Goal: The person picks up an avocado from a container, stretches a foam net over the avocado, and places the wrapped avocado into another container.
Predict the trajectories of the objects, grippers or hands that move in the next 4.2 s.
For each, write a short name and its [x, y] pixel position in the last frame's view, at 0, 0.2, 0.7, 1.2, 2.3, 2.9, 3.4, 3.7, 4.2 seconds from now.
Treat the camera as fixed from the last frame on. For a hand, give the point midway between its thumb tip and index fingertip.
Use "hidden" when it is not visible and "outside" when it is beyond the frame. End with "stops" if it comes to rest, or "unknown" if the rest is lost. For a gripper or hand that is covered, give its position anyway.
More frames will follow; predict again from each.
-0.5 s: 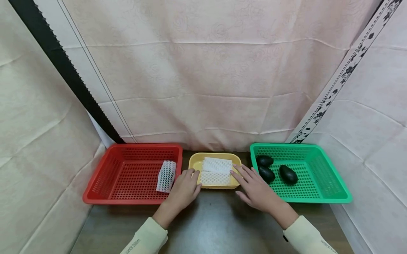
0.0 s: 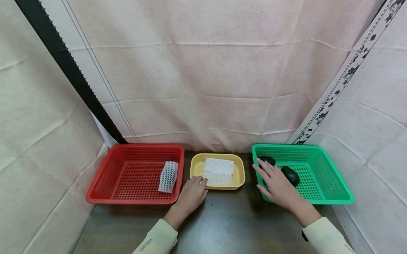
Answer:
dark green avocado: [291, 176] [291, 176] hidden hidden [289, 176] [289, 174] [289, 171] [288, 167] [289, 164]
right hand: [253, 176] [260, 174] [270, 164] [277, 159] [284, 167] [287, 173] [287, 170] [286, 166] [285, 163]

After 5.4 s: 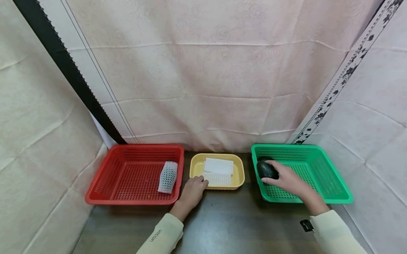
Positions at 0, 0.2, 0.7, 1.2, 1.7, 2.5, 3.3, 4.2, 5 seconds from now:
dark green avocado: [268, 171] [263, 173] [249, 185] [237, 203] [234, 208] [234, 208] [235, 207] stops
left hand: [205, 185] [205, 185] [205, 185] [204, 185] [203, 185] [204, 185] [204, 185] [205, 186] [207, 165]
right hand: [262, 170] [257, 173] [243, 186] [232, 203] [231, 207] [230, 208] [230, 207] [233, 198] [233, 185]

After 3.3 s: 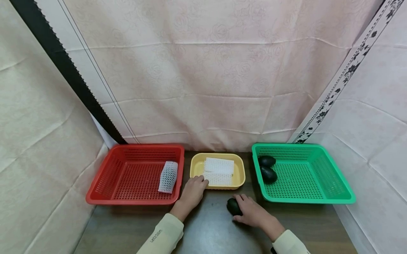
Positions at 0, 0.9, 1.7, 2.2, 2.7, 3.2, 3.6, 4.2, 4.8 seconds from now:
white foam net sleeve: [219, 166] [219, 166] [219, 166] [222, 166] [222, 167] [223, 162] [225, 159] [228, 166] [230, 170]
left hand: [204, 185] [206, 186] [207, 164] [210, 162] [211, 161] [212, 160] [213, 161] [216, 167] [219, 173]
right hand: [231, 207] [233, 198] [233, 185] [229, 186] [231, 186] [235, 182] [241, 172] [242, 166] [238, 172]

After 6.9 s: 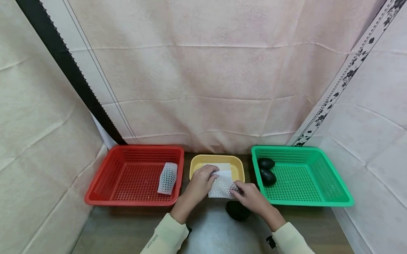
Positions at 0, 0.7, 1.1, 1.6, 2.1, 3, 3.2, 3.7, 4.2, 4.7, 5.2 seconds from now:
left hand: [218, 174] [224, 183] [223, 181] [217, 175] [218, 182] [227, 191] [224, 190] [221, 187] [219, 186] stops
right hand: [230, 192] [229, 189] [229, 187] [230, 194] [230, 190] [229, 190] [233, 189] [238, 200] [237, 206] [237, 209] [237, 209]

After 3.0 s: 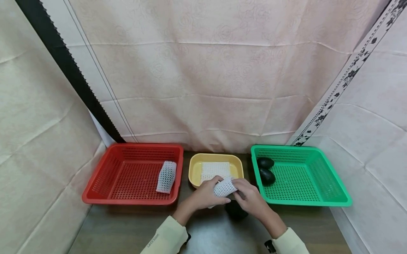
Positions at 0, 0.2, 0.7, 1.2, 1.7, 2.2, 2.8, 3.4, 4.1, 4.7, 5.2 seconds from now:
dark green avocado: [237, 210] [237, 210] [237, 210] [237, 210] [237, 210] [237, 210] [240, 202] [244, 192] [240, 187] [236, 190] [232, 189]
left hand: [226, 191] [224, 189] [220, 186] [219, 186] [217, 185] [216, 185] [215, 185] [215, 186] [216, 188] [219, 189] [222, 190]
right hand: [228, 190] [232, 189] [237, 199] [236, 205] [236, 209] [236, 209] [237, 202] [241, 192] [239, 187] [235, 190] [232, 189]

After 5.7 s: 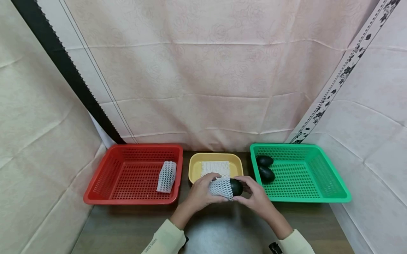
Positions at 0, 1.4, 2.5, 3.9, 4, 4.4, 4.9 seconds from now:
dark green avocado: [230, 188] [233, 187] [229, 187] [222, 189] [221, 189] [221, 194] [207, 185]
white foam net sleeve: [220, 188] [221, 188] [223, 187] [225, 191] [225, 191] [224, 194] [210, 184]
left hand: [223, 188] [218, 184] [217, 184] [223, 189] [223, 190] [220, 195] [206, 185]
right hand: [231, 188] [235, 187] [234, 186] [228, 190] [228, 191] [224, 192] [224, 183]

